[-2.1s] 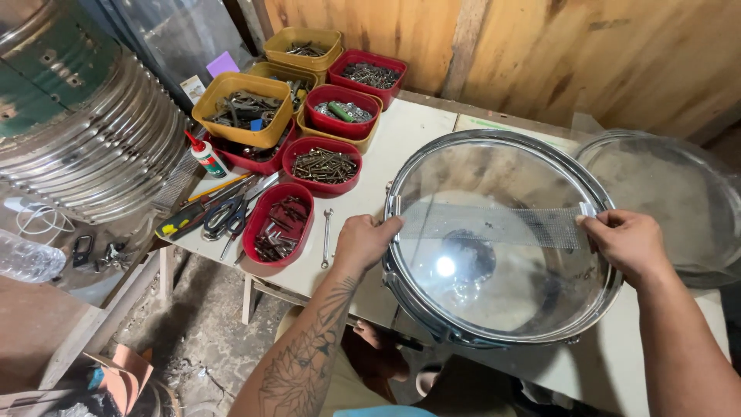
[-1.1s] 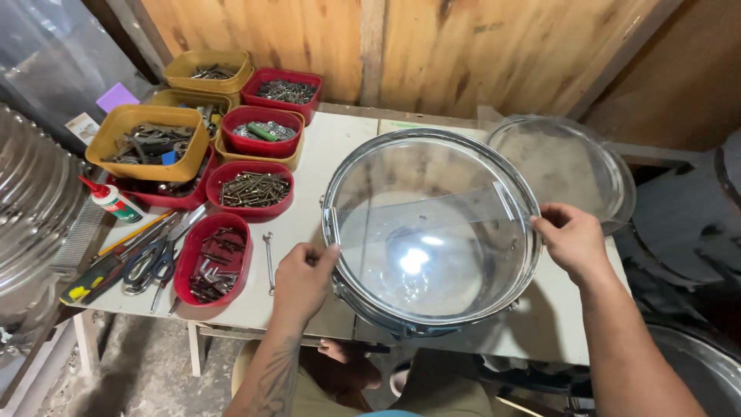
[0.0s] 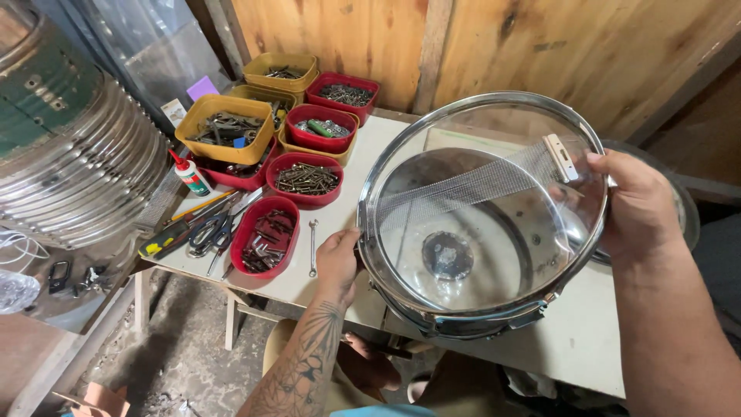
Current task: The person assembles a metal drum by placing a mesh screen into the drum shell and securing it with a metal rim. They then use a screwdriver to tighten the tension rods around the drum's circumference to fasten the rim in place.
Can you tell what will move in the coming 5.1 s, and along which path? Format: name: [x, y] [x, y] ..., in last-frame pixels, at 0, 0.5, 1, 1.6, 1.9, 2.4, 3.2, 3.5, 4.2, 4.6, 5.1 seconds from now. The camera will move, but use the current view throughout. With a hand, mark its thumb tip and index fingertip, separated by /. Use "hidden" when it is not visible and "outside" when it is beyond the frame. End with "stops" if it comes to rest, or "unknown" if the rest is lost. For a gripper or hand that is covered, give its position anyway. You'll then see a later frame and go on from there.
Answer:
chrome drum rim with clear head: [484, 206] [479, 197] [474, 176] [490, 189] [485, 188] [445, 161] [451, 169] [473, 181] [475, 194] [474, 194] [476, 201]
snare wire mesh strip: [477, 185] [465, 171] [459, 153] [470, 167] [464, 164] [431, 148] [441, 162] [465, 164] [464, 179] [464, 183] [470, 190]
left hand: [357, 231]/[361, 231] [336, 230]/[339, 230] [298, 220]/[312, 215] [361, 285]/[354, 273] [341, 243]/[348, 239] [347, 220]/[363, 226] [346, 197]/[357, 207] [345, 187]/[363, 199] [348, 174]/[354, 183] [349, 171]/[345, 189] [349, 175]/[348, 204]
right hand: [590, 161]/[577, 162] [575, 127]/[569, 139] [556, 96]/[557, 109] [597, 137]/[587, 138] [580, 129]/[580, 127] [494, 72]/[509, 70] [522, 127]/[522, 88] [570, 141]/[565, 139] [595, 108]/[589, 165] [589, 110]/[586, 167] [629, 199]/[593, 190]

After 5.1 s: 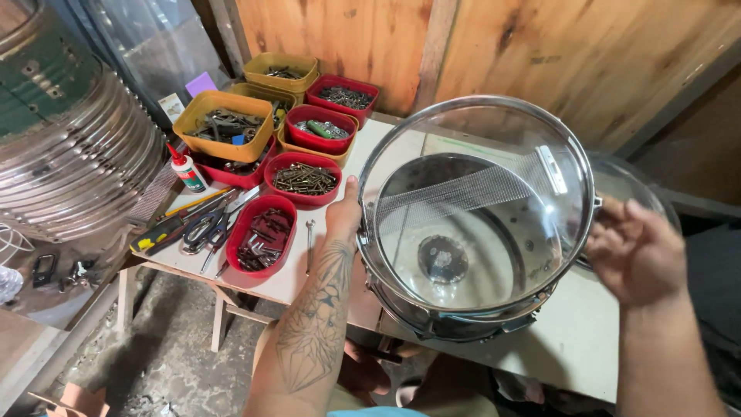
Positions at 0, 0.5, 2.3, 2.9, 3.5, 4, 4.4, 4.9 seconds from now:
chrome drum rim with clear head: [477, 205] [477, 221] [519, 228] [530, 215] [505, 224] [488, 234] [486, 202] [454, 140]
snare wire mesh strip: [469, 195] [472, 209] [505, 215] [513, 205] [490, 213] [480, 224] [475, 182] hidden
black and yellow screwdriver: [170, 229] [170, 229] [174, 225] [276, 288] [366, 269] [341, 211] [353, 258] [336, 217]
left hand: [352, 175]/[348, 204] [350, 186]/[351, 203] [151, 249]/[160, 226] [276, 309]/[264, 292] [384, 289]/[385, 289] [373, 235]/[370, 232] [400, 289]/[370, 253] [363, 209]/[350, 205]
right hand: [625, 206]/[591, 196] [590, 257]/[574, 250] [599, 248]/[585, 240] [598, 218]/[595, 208] [582, 249]/[595, 229] [532, 308]/[585, 290] [548, 264]/[580, 235] [532, 151]/[568, 113]

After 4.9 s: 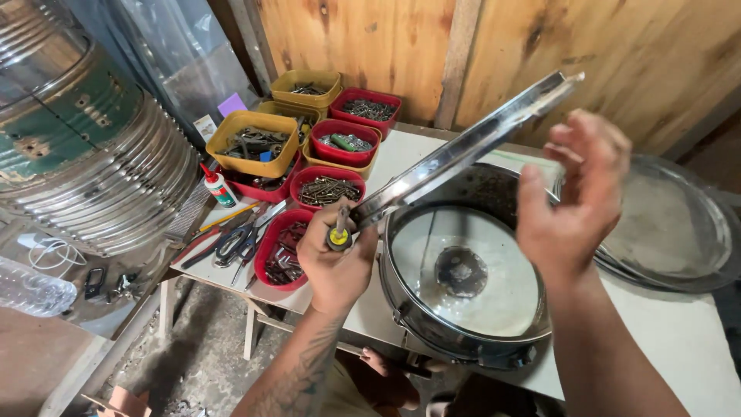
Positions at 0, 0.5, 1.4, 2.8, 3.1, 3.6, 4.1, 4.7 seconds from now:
chrome drum rim with clear head: [461, 151] [428, 109] [325, 129] [335, 158] stops
snare wire mesh strip: hidden hidden [318, 136] [330, 161] stops
black and yellow screwdriver: [340, 232] [292, 212] [211, 158] [215, 188] [306, 263] [436, 272] [502, 251] [501, 270]
left hand: [369, 222]/[355, 219] [354, 203]/[334, 221] [274, 160]/[258, 170] [254, 190]/[255, 207] [317, 281]/[313, 282] [404, 335]/[400, 281] [387, 300]/[391, 287] [407, 277]/[395, 242]
right hand: [538, 161]/[573, 121] [450, 180]/[456, 166] [459, 207]/[465, 195] [454, 204]/[459, 192] [406, 294]/[411, 272] [421, 295]/[416, 283] [504, 271]/[502, 270] [500, 293]/[510, 279]

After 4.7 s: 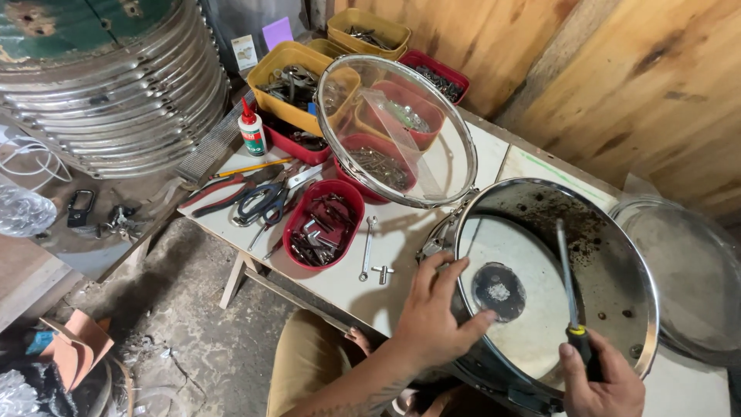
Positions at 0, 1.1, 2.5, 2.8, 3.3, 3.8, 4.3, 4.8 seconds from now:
chrome drum rim with clear head: [397, 131] [397, 131] [397, 131] [397, 131] [397, 131] [388, 134] [389, 132] [393, 107]
black and yellow screwdriver: [573, 319] [609, 308] [345, 258] [363, 236] [354, 210] [329, 181] [324, 172] [332, 142]
left hand: [490, 314]/[467, 260] [516, 345]/[495, 326] [338, 242]/[322, 229] [356, 221]/[334, 208] [343, 178]/[333, 176] [326, 173]/[327, 172] [322, 143]/[310, 159] [389, 148]/[357, 126]
right hand: [568, 345]/[579, 330] [606, 334]/[619, 323] [478, 185]/[476, 175] [456, 178]/[452, 168] [486, 182]/[485, 171] [469, 186]/[470, 176] [436, 183]/[441, 168] [480, 157]/[479, 149]

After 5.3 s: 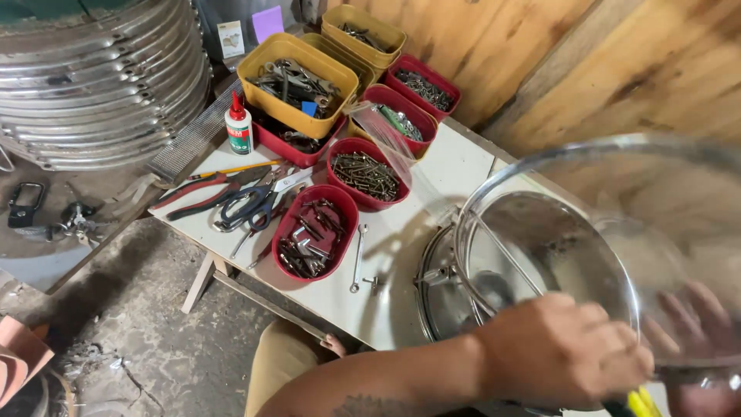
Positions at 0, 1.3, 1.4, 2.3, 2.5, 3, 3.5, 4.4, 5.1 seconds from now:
chrome drum rim with clear head: [619, 255] [581, 290] [575, 290] [573, 293] [574, 295] [570, 300] [564, 294] [571, 293] [572, 291]
snare wire mesh strip: [391, 151] [391, 151] [391, 151] [564, 268] [564, 273] [555, 277] [556, 273] [547, 267] [548, 268]
black and yellow screwdriver: [585, 347] [481, 199] [503, 218] [429, 245] [450, 254] [442, 250] [357, 204] [367, 192] [374, 188]
left hand: [633, 352]/[637, 351] [511, 206]/[509, 203] [525, 220]/[524, 217] [456, 254]/[435, 255] [480, 267]/[451, 257] [469, 258]/[445, 248] [362, 188]/[333, 159] [344, 173]/[311, 151] [358, 162]/[319, 143]
right hand: [723, 319]/[687, 292] [655, 384]/[651, 352] [650, 382]/[646, 352] [679, 339]/[632, 334] [671, 318]/[640, 331] [618, 315]/[632, 345] [629, 316]/[643, 335] [634, 317]/[654, 338] [634, 315]/[650, 341]

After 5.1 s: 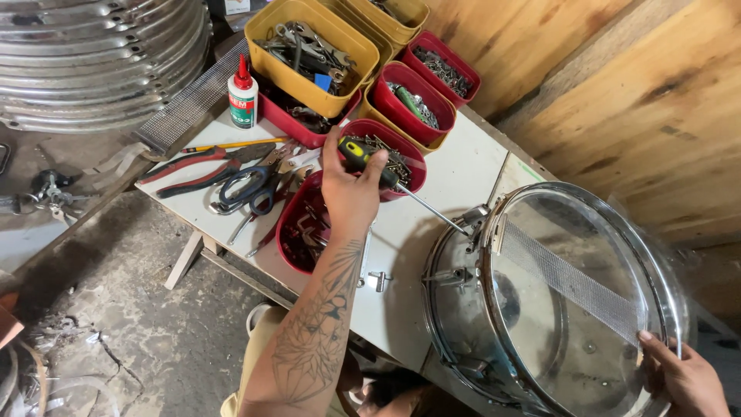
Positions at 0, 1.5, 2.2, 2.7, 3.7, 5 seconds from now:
left hand: [381, 153]/[336, 127] [371, 139]/[357, 125] [377, 139]/[355, 134] [375, 139]/[355, 123] [367, 153]/[347, 125] [365, 153]/[340, 132]

